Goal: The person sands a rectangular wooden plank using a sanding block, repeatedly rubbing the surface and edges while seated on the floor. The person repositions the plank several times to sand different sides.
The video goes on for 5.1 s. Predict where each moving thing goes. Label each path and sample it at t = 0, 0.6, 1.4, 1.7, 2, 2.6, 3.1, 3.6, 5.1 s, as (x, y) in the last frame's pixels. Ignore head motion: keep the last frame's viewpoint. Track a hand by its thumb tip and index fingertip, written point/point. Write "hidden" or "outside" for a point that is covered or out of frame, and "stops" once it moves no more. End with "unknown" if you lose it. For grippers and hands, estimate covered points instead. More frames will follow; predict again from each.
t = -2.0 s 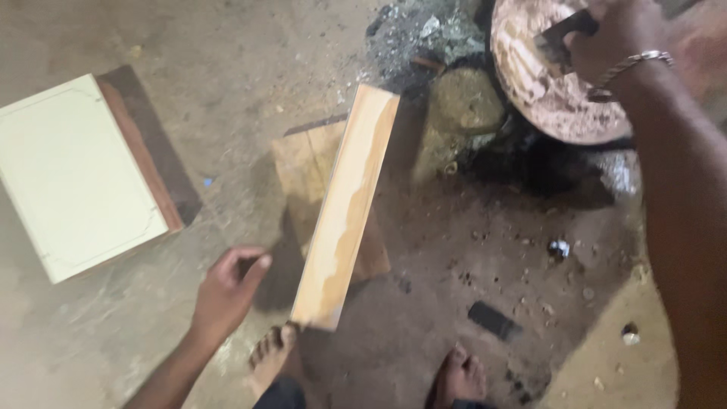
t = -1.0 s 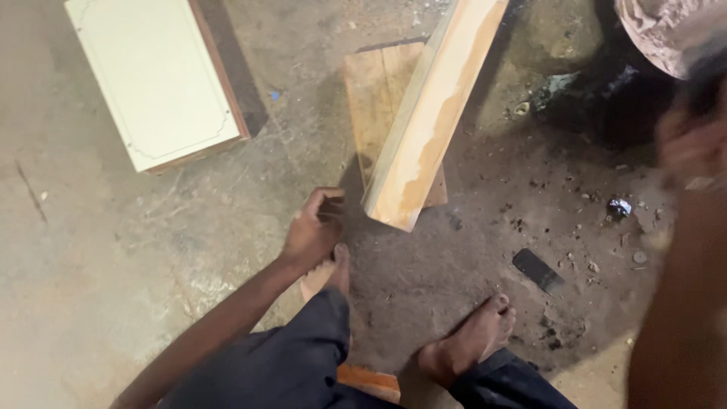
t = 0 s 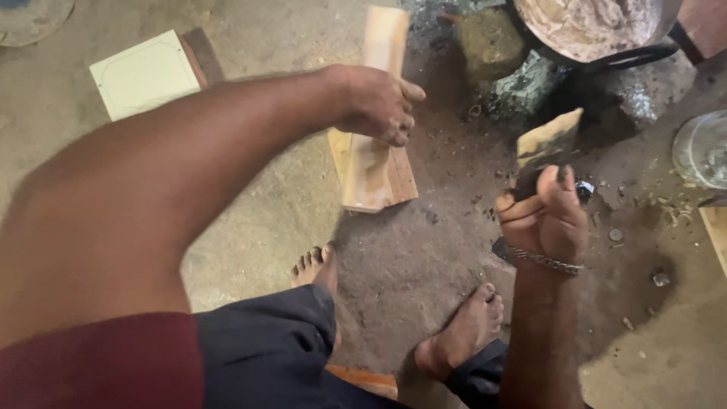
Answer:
pale rectangular wooden box piece: (376, 109) (344, 125) (326, 127) (329, 130) (340, 125) (353, 120) (347, 119) (346, 117) (345, 123)
flat dark metal putty scraper: (546, 155) (518, 143) (392, 91) (409, 113) (459, 121) (411, 22) (409, 45) (371, 146) (331, 222)
left hand: (356, 119)/(390, 132) (363, 136)/(338, 86) (294, 221)/(261, 164) (298, 212)/(273, 179) (326, 215)/(296, 187) (344, 216)/(313, 176) (344, 211)/(315, 176) (348, 212)/(316, 179) (317, 263)/(312, 259)
right hand: (550, 175)/(551, 155) (510, 161)/(527, 139) (401, 105)/(401, 83) (417, 131)/(420, 113) (454, 128)/(462, 122) (443, 46)/(436, 22) (430, 51)/(416, 42) (387, 149)/(380, 139) (346, 232)/(340, 222)

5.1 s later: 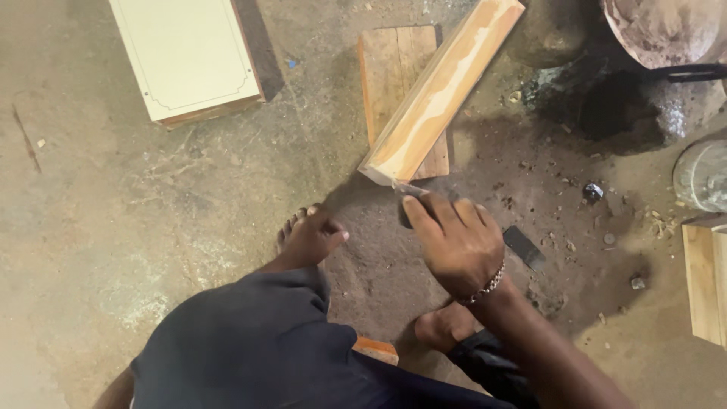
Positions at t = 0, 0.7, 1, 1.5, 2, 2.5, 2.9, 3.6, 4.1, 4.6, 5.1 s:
pale rectangular wooden box piece: (444, 86) (444, 86) (444, 86) (444, 86) (477, 95) (509, 142) (516, 146) (484, 133) (478, 133) (474, 131) (468, 127)
flat dark metal putty scraper: (407, 198) (436, 135) (405, 200) (517, 171) (653, 158) outside outside (599, 59) (568, 98) (619, 23) (585, 23)
left hand: (347, 236)/(341, 231) (351, 242)/(342, 244) (351, 243)/(342, 246) (380, 216)/(354, 166) (377, 172)/(368, 113) (467, 124)/(526, 142) (458, 140)/(525, 149) (486, 38)/(494, 17) (484, 27)/(494, 14) (487, 22)/(489, 21) (487, 18)/(488, 22)
right hand: (422, 211)/(418, 199) (451, 148)/(437, 136) (423, 213)/(410, 196) (525, 183)/(524, 170) (663, 178)/(667, 164) outside (724, 150)/outside (612, 101)/(617, 68) (589, 113)/(575, 95) (632, 21)/outside outside

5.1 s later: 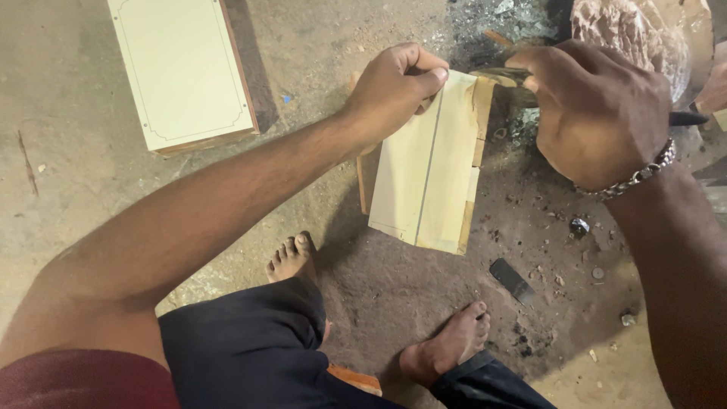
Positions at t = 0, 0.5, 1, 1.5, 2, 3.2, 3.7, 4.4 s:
pale rectangular wooden box piece: (434, 161) (435, 158) (439, 159) (442, 161) (443, 158) (447, 147) (446, 148) (452, 163)
flat dark metal putty scraper: (505, 77) (478, 172) (517, 134) (505, 159) (476, 265) (482, 218) (487, 192) (599, 264)
left hand: (442, 76)/(445, 79) (446, 70)/(439, 78) (451, 69)/(441, 79) (454, 71)/(443, 80) (454, 71)/(442, 81) (455, 62)/(442, 78) (453, 64)/(441, 76) (407, 71)/(445, 54)
right hand: (541, 57)/(519, 60) (490, 187)/(487, 185) (553, 168)/(539, 148) (552, 173)/(527, 167) (492, 290)/(482, 276) (481, 257)/(487, 243) (534, 225)/(512, 212) (614, 275)/(618, 256)

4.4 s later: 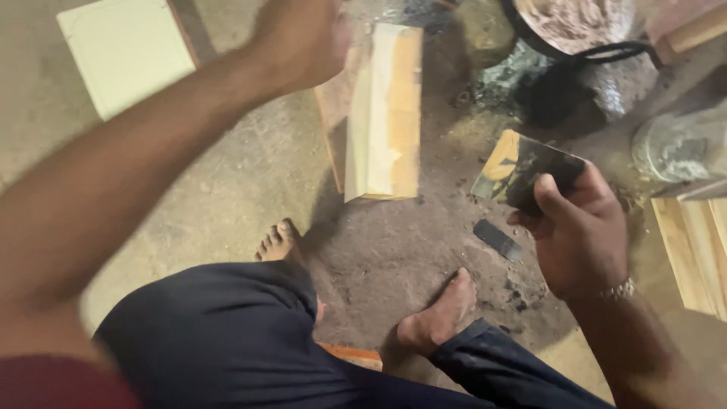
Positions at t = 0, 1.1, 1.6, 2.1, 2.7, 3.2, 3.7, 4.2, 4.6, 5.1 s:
pale rectangular wooden box piece: (386, 112) (394, 124) (405, 104) (399, 89) (388, 79) (387, 88) (380, 80) stops
flat dark metal putty scraper: (527, 174) (606, 127) (573, 101) (466, 76) (521, 108) (463, 31) (326, 108) (355, 109) (386, 77) (314, 134)
left hand: (319, 27)/(355, 5) (415, 126)/(401, 88) (404, 123)/(396, 27) (347, 158)/(333, 34) (348, 160)/(301, 51) (334, 159)/(315, 107) stops
right hand: (541, 180)/(542, 162) (617, 143)/(622, 123) (578, 118)/(593, 109) (475, 111)/(468, 84) (516, 122)/(525, 109) (479, 39)/(476, 32) (344, 112)/(334, 93) (367, 137)/(362, 114) (394, 102)/(396, 82) (333, 146)/(322, 125)

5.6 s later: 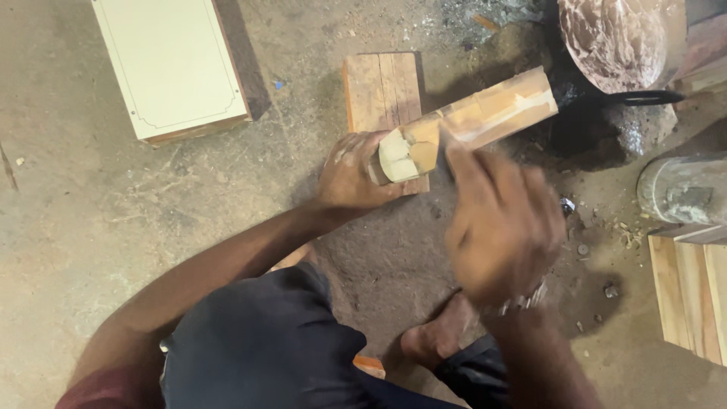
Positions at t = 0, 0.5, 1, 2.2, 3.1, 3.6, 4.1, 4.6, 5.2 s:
pale rectangular wooden box piece: (467, 123) (474, 124) (476, 131) (421, 149) (406, 146) stops
flat dark metal putty scraper: (448, 139) (412, 190) (591, 199) (576, 145) (466, 75) (500, 126) (490, 67) (448, 95) (493, 65)
left hand: (405, 184)/(390, 129) (409, 184)/(393, 128) (416, 189)/(396, 134) (403, 154)/(421, 129) (408, 130)/(396, 108) (405, 130)/(392, 109) (406, 130)/(397, 112) stops
right hand: (460, 166)/(449, 149) (442, 205)/(426, 175) (603, 209)/(609, 192) (575, 155)/(580, 147) (471, 99)/(472, 77) (490, 131)/(498, 122) (500, 86)/(504, 67) (463, 100)/(445, 92) (499, 93)/(508, 65)

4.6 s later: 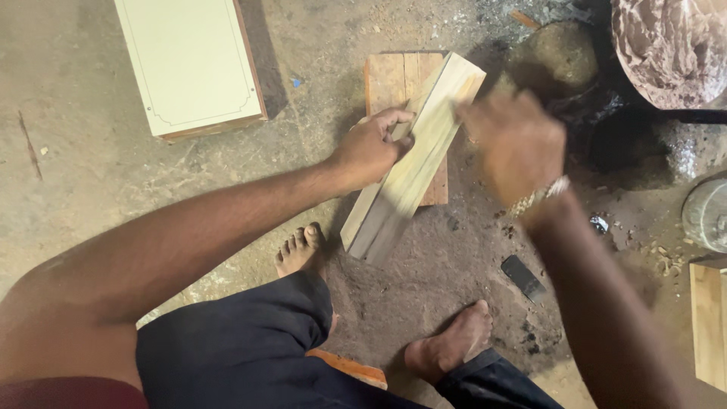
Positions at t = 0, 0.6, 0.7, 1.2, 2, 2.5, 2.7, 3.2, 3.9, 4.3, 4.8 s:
pale rectangular wooden box piece: (413, 159) (413, 161) (411, 161) (415, 160) (413, 167) (414, 162) (415, 159) (403, 153) (411, 138) (420, 140) (425, 140)
flat dark metal putty scraper: (463, 109) (518, 78) (499, 71) (519, 109) (474, 84) (410, 224) (481, 196) (429, 168) (486, 168) (437, 124) (419, 218)
left hand: (414, 141)/(412, 119) (410, 143)/(411, 121) (410, 143)/(411, 121) (409, 143)/(407, 119) (412, 147)/(410, 127) (408, 145)/(409, 124) (396, 154)/(393, 137) (351, 279)/(343, 203) (392, 250)/(367, 187) (382, 246)/(370, 195) (374, 237)/(365, 201)
right hand: (479, 116)/(461, 105) (522, 110)/(536, 80) (505, 109)/(514, 78) (520, 125)/(525, 105) (490, 89)/(484, 88) (440, 247)/(429, 239) (487, 208)/(491, 202) (441, 193)/(432, 173) (494, 170)/(490, 162) (457, 129)/(444, 123) (440, 229)/(431, 223)

